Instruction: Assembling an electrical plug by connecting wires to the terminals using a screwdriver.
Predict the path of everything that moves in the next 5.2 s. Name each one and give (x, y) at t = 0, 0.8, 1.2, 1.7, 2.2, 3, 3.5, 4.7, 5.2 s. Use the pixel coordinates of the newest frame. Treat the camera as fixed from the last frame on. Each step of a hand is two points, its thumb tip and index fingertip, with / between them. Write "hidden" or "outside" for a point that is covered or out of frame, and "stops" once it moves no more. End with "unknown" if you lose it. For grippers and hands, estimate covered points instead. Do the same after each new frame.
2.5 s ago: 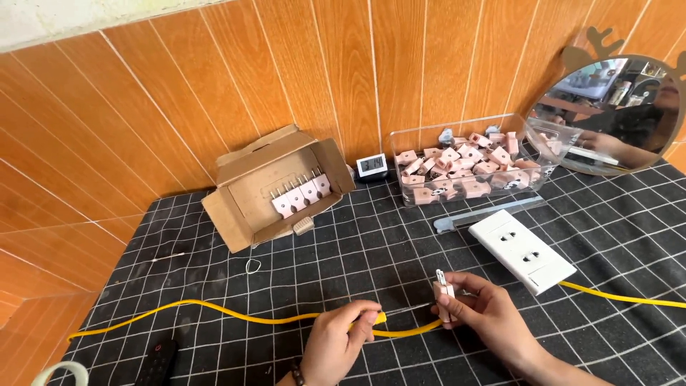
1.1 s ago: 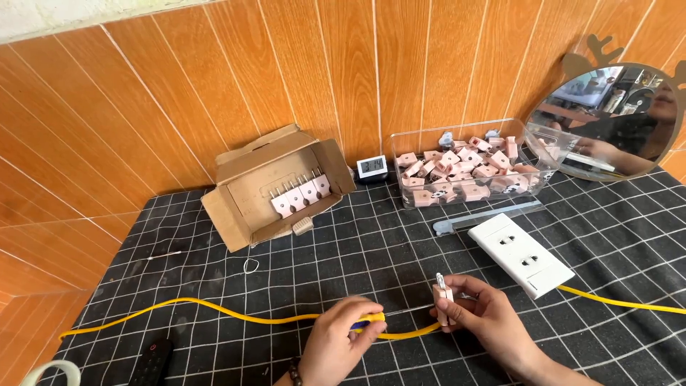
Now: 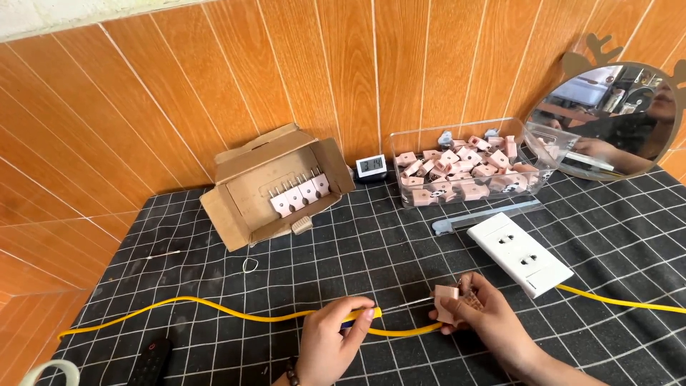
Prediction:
yellow-handled screwdriver: (377, 312) (384, 327) (395, 345) (396, 346) (396, 336) (394, 328) (397, 334) (381, 312) (382, 314)
pink plug casing halves: (447, 303) (451, 305) (455, 303) (467, 282) (490, 263) (466, 288) hidden hidden (466, 272)
metal plug prong: hidden hidden hidden hidden (443, 284) (431, 267) (439, 272) (457, 277) (452, 287)
metal plug prong: hidden hidden hidden hidden (440, 280) (428, 263) (436, 269) (444, 272) (443, 281)
left hand: (371, 312)/(372, 306) (393, 336)/(385, 325) (393, 352)/(401, 329) (386, 349)/(401, 332) (387, 345)/(398, 329) (387, 339)/(393, 329) (389, 343)/(394, 329) (381, 325)/(381, 295) (380, 321)/(383, 306)
right hand: (443, 297)/(467, 299) (447, 290)/(446, 289) (454, 287)/(441, 284) (469, 276)/(456, 258) (484, 256)/(481, 240) (453, 294)/(449, 285) (455, 291)/(450, 276) (455, 282)/(443, 269) (456, 291)/(445, 281)

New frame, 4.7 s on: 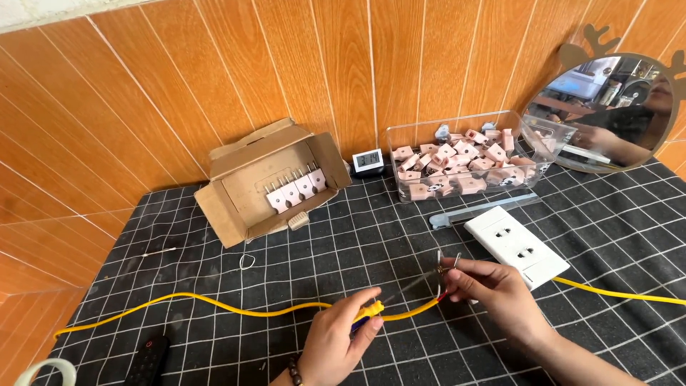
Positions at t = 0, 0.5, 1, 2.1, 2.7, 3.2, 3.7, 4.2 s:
yellow-handled screwdriver: (378, 307) (380, 308) (377, 308) (378, 313) (379, 307) (377, 320) (387, 339) (385, 336)
metal plug prong: (453, 270) (449, 281) (448, 286) (446, 284) (445, 281) stops
metal plug prong: (441, 266) (439, 274) (438, 281) (439, 282) (439, 280) (439, 276) (434, 280) (433, 273)
left hand: (378, 319)/(378, 289) (377, 315)/(380, 301) (375, 312)/(378, 299) (361, 304)/(376, 302) (377, 315)/(380, 297) (391, 330)/(378, 314) (383, 338)/(387, 328) (383, 336)/(386, 324)
right hand: (452, 275)/(440, 263) (453, 284)/(442, 274) (451, 288)/(441, 284) (443, 295)/(436, 290) (444, 290)/(435, 286) (447, 282)/(438, 280) (444, 286)/(437, 279) (450, 278)/(442, 274)

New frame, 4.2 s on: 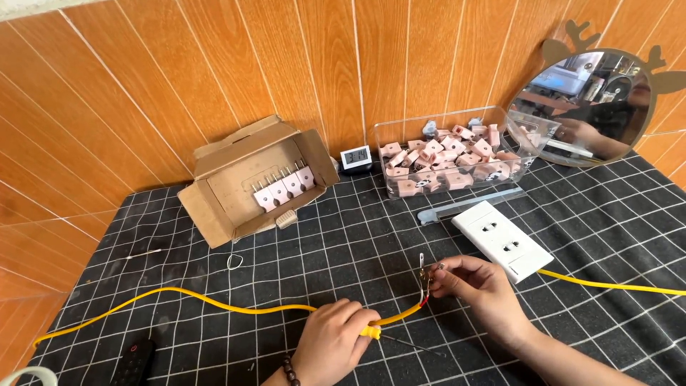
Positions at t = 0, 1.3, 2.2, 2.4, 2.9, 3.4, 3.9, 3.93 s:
yellow-handled screwdriver: (375, 333) (364, 301) (367, 302) (367, 302) (366, 301) (371, 310) (363, 304) (363, 304)
metal plug prong: (434, 272) (402, 290) stops
metal plug prong: (422, 269) (430, 279) stops
left hand: (373, 333)/(376, 322) (359, 308)/(366, 290) (359, 310)/(372, 294) (359, 310)/(372, 295) (355, 316)/(374, 299) (366, 322)/(368, 300) (358, 310)/(363, 296) (359, 311)/(364, 297)
right hand: (438, 274)/(431, 271) (435, 280)/(424, 281) (437, 280)/(428, 282) stops

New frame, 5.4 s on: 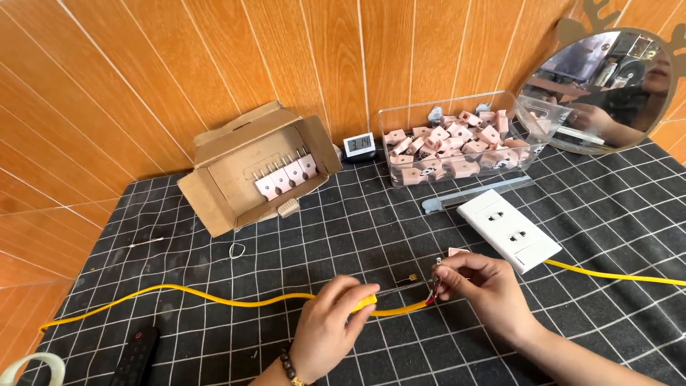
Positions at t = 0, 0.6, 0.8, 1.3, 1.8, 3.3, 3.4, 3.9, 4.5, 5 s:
yellow-handled screwdriver: (372, 299) (380, 313) (382, 319) (376, 310) (371, 305) (370, 293) stops
yellow cable with stripped wire ends: (229, 302) (230, 303) (229, 301) (227, 293) (227, 291) (202, 255) stops
left hand: (371, 304)/(375, 288) (388, 326)/(378, 306) (375, 319)/(375, 307) (368, 314)/(372, 300) (367, 306)/(369, 294) (362, 297)/(369, 288) (363, 296)/(371, 290) (364, 299)/(373, 293) (355, 300)/(374, 294) (365, 303)/(371, 284)
right hand: (442, 273)/(434, 273) (443, 265)/(436, 264) (444, 266)/(438, 259) (445, 264)/(441, 265) (444, 263)/(441, 270) (444, 267)/(440, 265) (444, 267)/(441, 266) (444, 271)/(441, 269) (441, 273)/(439, 273) (439, 272)/(437, 275)

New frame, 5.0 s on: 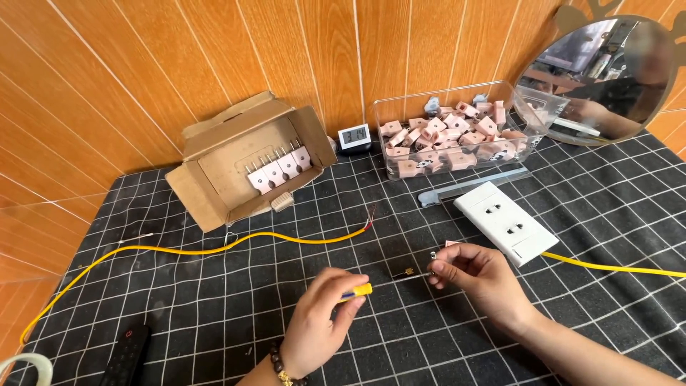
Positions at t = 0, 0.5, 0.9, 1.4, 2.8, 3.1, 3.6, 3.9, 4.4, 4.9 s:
yellow-handled screwdriver: (367, 289) (365, 295) (374, 304) (363, 299) (362, 287) (361, 288) (367, 291) (370, 294) (369, 291) (363, 291)
metal plug prong: (402, 273) (402, 273) (402, 273) (402, 273) (432, 259) stops
metal plug prong: (432, 265) (429, 268) (426, 277) (431, 266) (422, 298) stops
small terminal screw: hidden hidden (426, 290) (412, 306) stops
left hand: (359, 298)/(366, 279) (350, 295)/(361, 286) (362, 304)/(369, 288) (345, 287)/(356, 290) (361, 296)/(362, 281) (359, 295)/(361, 280) (359, 300)/(372, 289) (363, 300)/(376, 284) (365, 299)/(370, 282) (350, 289)/(358, 284)
right hand: (435, 266)/(432, 269) (432, 270)/(431, 272) (427, 280)/(425, 280) (433, 261)/(429, 269) (441, 261)/(434, 250) (442, 265)/(436, 258) (435, 268)/(432, 265) (437, 263)/(433, 262) stops

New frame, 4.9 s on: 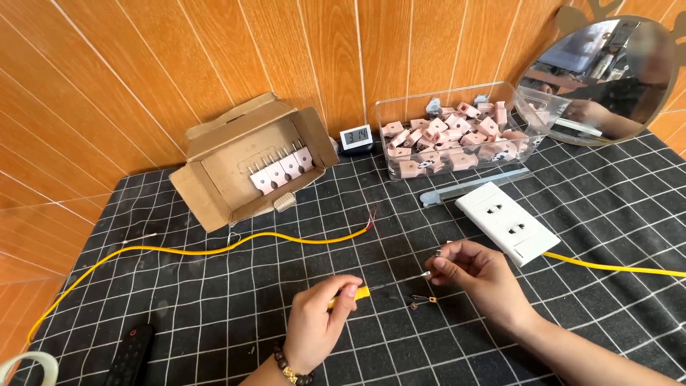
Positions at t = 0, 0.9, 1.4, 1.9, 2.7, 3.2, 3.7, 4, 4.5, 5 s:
yellow-handled screwdriver: (364, 292) (353, 278) stops
metal plug prong: (435, 264) (451, 273) stops
metal plug prong: (424, 299) hidden hidden (406, 331) (408, 313) stops
small terminal screw: (414, 306) hidden hidden (406, 341) (399, 325) stops
left hand: (352, 290)/(360, 284) (384, 319)/(391, 310) (388, 320)/(395, 315) (412, 343)/(403, 332) (400, 326)/(393, 322) (399, 324)/(394, 316) (401, 321)/(400, 314) (395, 319)/(402, 317) (402, 320)/(400, 315) (402, 323)/(398, 316)
right hand: (439, 262)/(437, 261) (417, 314)/(415, 309) (412, 327)/(408, 322) (407, 332)/(407, 332) (412, 316)/(410, 309) (412, 315)/(409, 310) (411, 321)/(410, 311) (411, 321)/(413, 312) (411, 319)/(412, 311) (410, 324)/(410, 316)

